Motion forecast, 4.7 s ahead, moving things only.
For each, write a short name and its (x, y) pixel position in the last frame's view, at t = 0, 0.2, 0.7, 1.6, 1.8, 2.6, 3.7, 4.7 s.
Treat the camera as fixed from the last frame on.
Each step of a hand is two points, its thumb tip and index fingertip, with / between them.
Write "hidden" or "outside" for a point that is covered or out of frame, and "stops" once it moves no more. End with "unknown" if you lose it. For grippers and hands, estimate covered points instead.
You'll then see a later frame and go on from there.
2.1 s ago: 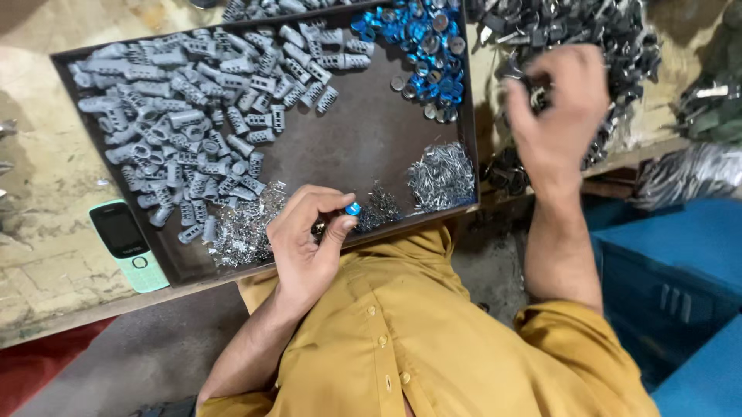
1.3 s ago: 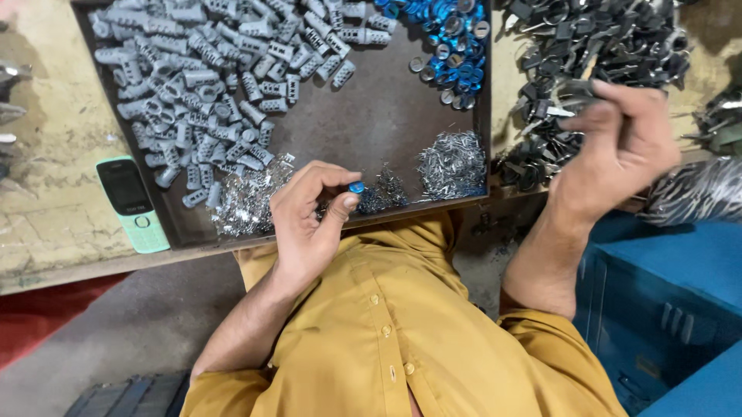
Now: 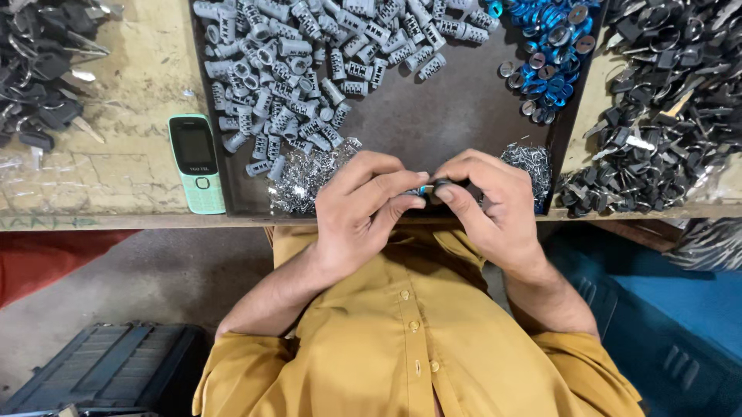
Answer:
grey lock cylinder with blue cap: (417, 191) (416, 197) (421, 207) (419, 202) (408, 197) (401, 89) stops
pair of black-headed keys on a ring: (445, 191) (444, 192) (475, 203) (465, 201) (434, 206) (442, 93) stops
left hand: (422, 199)/(419, 175) (422, 201)/(423, 178) (407, 193)/(426, 195) (406, 200)/(420, 201) (412, 206)/(416, 190) (308, 174)/(295, 163) (378, 241)/(378, 231) (386, 203)/(377, 204)
right hand: (440, 185)/(438, 177) (435, 192)/(428, 157) (420, 220)/(423, 192) (416, 231)/(442, 175) (437, 210)/(431, 173) (374, 158)/(358, 127) (390, 231)/(395, 231) (435, 151)/(435, 143)

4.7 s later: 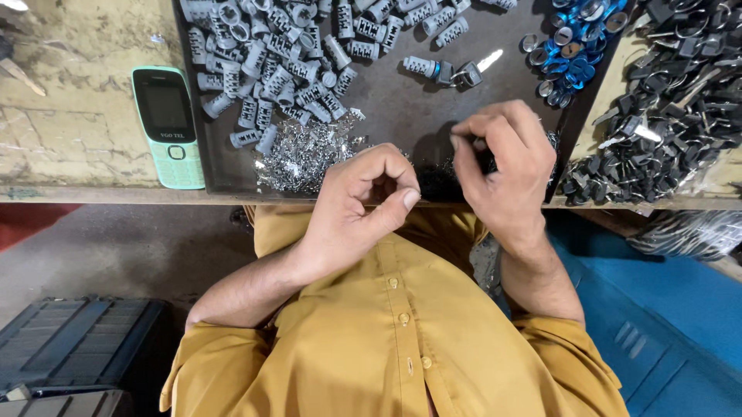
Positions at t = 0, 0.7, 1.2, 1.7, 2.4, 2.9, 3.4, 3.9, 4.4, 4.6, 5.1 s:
left hand: (412, 196)/(403, 196) (391, 189)/(384, 190) (412, 197)/(403, 197) (430, 211)/(428, 214) (433, 212)/(426, 211) (435, 206)/(434, 201) (454, 205)/(450, 205) (483, 217)/(478, 216) (498, 199)/(498, 209) (497, 203)/(499, 211) (491, 207)/(486, 209)
right hand: (461, 139)/(465, 130) (460, 128)/(469, 117) (434, 192)/(436, 189) (450, 209)/(453, 204) (446, 212)/(454, 202) (453, 208)/(462, 187) (563, 184)/(575, 177) (552, 200)/(543, 200) (517, 205)/(524, 203) (518, 208)/(527, 204) (492, 204)/(514, 207)

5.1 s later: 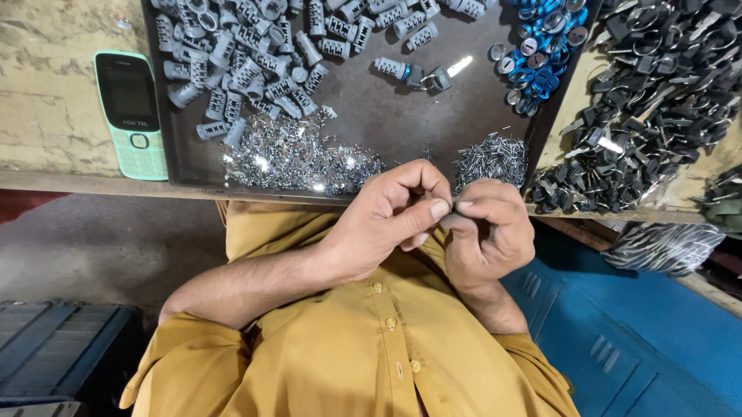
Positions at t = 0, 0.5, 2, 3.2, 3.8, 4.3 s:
grey slotted lock cylinder: hidden hidden (386, 181) (383, 177) (314, 180) (378, 165)
round blue lock cap: hidden hidden hidden hidden (499, 50) (393, 167)
left hand: (442, 204)/(439, 207) (327, 174)/(325, 182) (357, 179)/(354, 184) (367, 178)/(364, 173) (341, 166)/(342, 156) (379, 182)/(371, 168)
right hand: (446, 203)/(467, 206) (336, 91)/(333, 54) (397, 172)/(381, 154) (401, 172)/(390, 153) (490, 75)/(507, 45) (400, 177)/(395, 151)

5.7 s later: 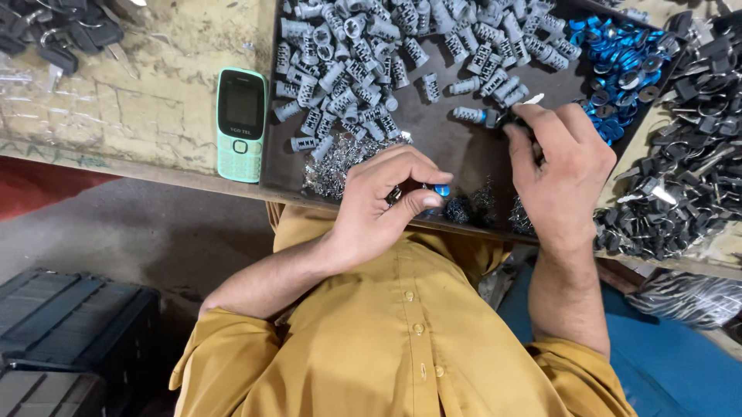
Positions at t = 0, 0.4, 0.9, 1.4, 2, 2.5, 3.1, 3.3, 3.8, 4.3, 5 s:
grey lock cylinder with blue cap: (470, 115) (470, 115) (438, 246) (458, 259) hidden hidden hidden hidden hidden hidden hidden
pair of black-headed keys on a ring: (510, 117) (507, 113) (476, 224) (477, 244) (477, 221) (525, 220) (528, 233) (512, 246) (472, 251) hidden hidden
grey slotted lock cylinder: (428, 189) (431, 190) (442, 205) (446, 211) (450, 217) (415, 200) (465, 239) (455, 224) hidden hidden hidden
round blue lock cap: (442, 190) (444, 191) (455, 207) (457, 211) (459, 217) (430, 202) (474, 243) (464, 231) (464, 248) hidden hidden
left hand: (437, 198)/(439, 182) (437, 198)/(444, 181) (448, 208)/(455, 193) (452, 234)/(470, 218) (453, 226)/(465, 205) (435, 209)/(440, 192) (461, 237)/(474, 231) (456, 228)/(465, 222) (445, 247)/(468, 234) (413, 220)/(404, 175) (383, 196)/(382, 185)
right hand: (512, 131)/(522, 116) (530, 122)/(530, 108) (494, 219)/(500, 207) (479, 242)/(485, 231) (473, 221)/(478, 169) (545, 210)/(550, 171) (437, 264)/(488, 231) (450, 267)/(506, 196) (439, 251)/(454, 181) (528, 178)/(528, 152) (418, 196)/(414, 184)

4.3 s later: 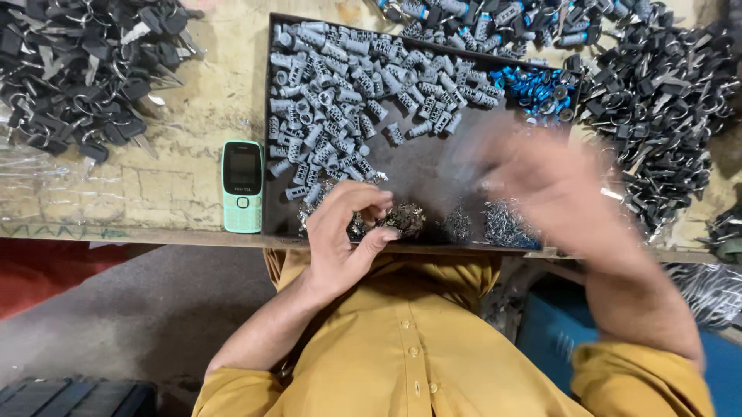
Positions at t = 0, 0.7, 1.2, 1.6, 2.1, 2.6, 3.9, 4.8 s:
left hand: (398, 228)/(385, 195) (370, 215)/(368, 205) (406, 240)/(401, 228) (432, 261)/(429, 253) (421, 236)/(413, 234) (416, 228)/(406, 226) (425, 231)/(418, 229) (451, 240)/(444, 240)
right hand: (484, 184)/(479, 164) (401, 216)/(395, 205) (416, 236)/(423, 228) (434, 258)/(446, 251) (505, 173)/(510, 163) (471, 173)/(476, 164) (469, 191)/(473, 187) (465, 241)/(466, 232)

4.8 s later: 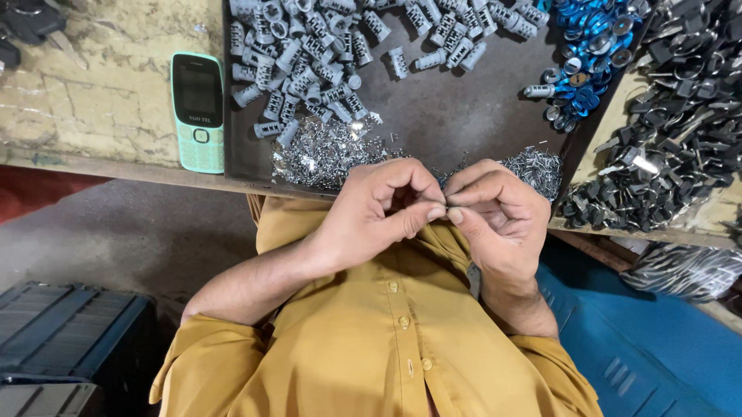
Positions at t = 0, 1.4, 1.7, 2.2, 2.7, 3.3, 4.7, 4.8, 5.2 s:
grey slotted lock cylinder: (538, 90) (538, 90) (538, 90) (538, 90) (538, 90) (538, 90) (566, 105) (517, 156) (459, 201)
left hand: (435, 209)/(428, 207) (474, 201)/(472, 209) (468, 200)/(468, 209) (464, 206)/(462, 210) (459, 201)/(462, 206) (458, 203)/(459, 206) (433, 188)/(427, 189) (436, 186)/(429, 188) (440, 195)/(437, 201)
right hand: (452, 210)/(455, 199) (485, 208)/(498, 209) (479, 205)/(494, 208) (472, 208)/(487, 211) (477, 203)/(487, 208) (459, 207)/(479, 206) (549, 107)/(571, 81) (510, 158)/(526, 136) (469, 199)/(476, 181)

